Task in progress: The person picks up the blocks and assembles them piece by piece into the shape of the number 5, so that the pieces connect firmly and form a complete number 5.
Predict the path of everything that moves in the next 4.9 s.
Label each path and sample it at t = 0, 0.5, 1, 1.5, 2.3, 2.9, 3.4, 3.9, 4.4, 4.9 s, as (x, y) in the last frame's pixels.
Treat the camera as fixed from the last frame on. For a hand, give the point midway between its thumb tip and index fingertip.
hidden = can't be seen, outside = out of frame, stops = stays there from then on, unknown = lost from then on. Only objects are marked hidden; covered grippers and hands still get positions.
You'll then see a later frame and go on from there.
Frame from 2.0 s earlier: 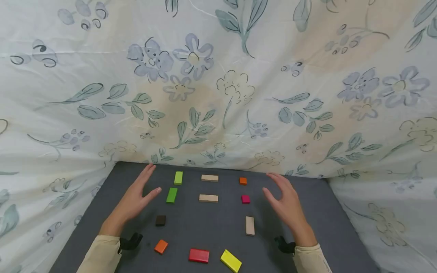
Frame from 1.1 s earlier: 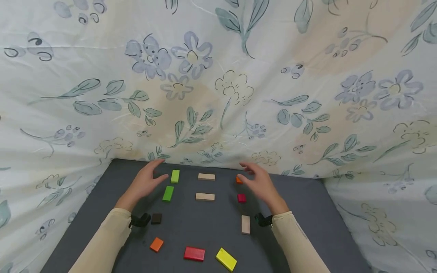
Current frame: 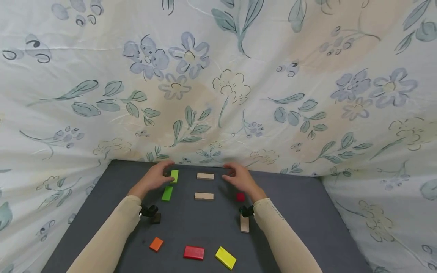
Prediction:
light green rectangular block: (174, 176) (174, 176) (175, 176) (175, 173) (176, 174) (182, 175) (188, 176) (192, 176) (195, 176) (196, 177)
left hand: (175, 171) (176, 175) (178, 176) (177, 174) (178, 175) (184, 176) (190, 178) (195, 178) stops
right hand: (224, 172) (220, 174) (214, 176) stops

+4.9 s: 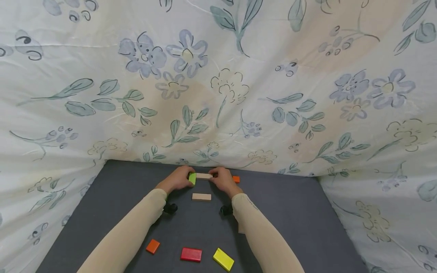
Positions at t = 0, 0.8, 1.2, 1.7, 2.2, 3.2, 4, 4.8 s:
right hand: (210, 177) (210, 176) (209, 176) (209, 176) (210, 176) (215, 172) (235, 172) (236, 180)

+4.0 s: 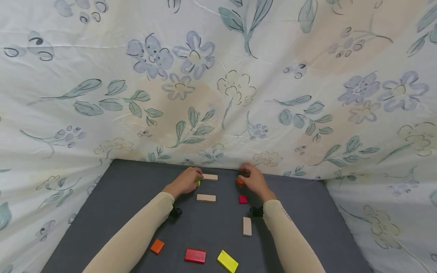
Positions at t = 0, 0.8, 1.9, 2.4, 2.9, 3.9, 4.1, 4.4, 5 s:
small orange square block: (240, 181) (241, 180) (235, 178) (230, 175) (225, 174) (222, 176) stops
right hand: (240, 174) (241, 182) (237, 180) (232, 177) (226, 176) (223, 177) stops

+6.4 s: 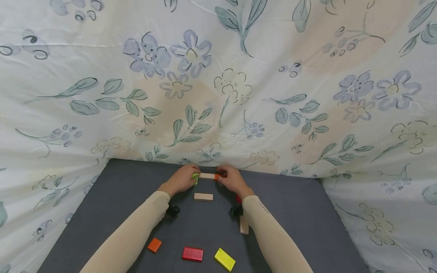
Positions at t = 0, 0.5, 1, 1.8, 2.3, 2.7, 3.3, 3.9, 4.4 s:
left hand: (199, 177) (189, 169) (176, 179) (173, 190) (171, 190) (170, 191) (171, 191) (169, 194) (167, 194)
right hand: (218, 174) (211, 171) (206, 175) (202, 178) stops

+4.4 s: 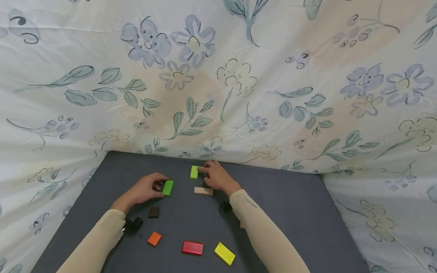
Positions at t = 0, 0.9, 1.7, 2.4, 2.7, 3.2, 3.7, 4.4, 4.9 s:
darker green rectangular block: (167, 187) (172, 185) (185, 183) (190, 184) stops
left hand: (167, 188) (172, 185) (185, 183) (190, 184) (190, 184) (191, 185) stops

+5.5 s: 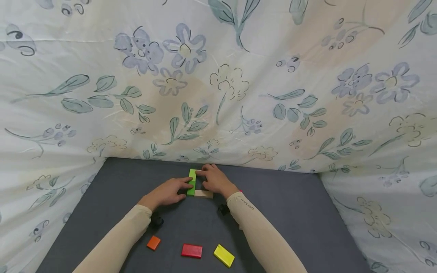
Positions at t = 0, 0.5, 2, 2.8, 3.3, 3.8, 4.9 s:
right hand: (200, 177) (201, 177) (202, 176) (211, 187) (212, 192) (208, 197) (207, 197)

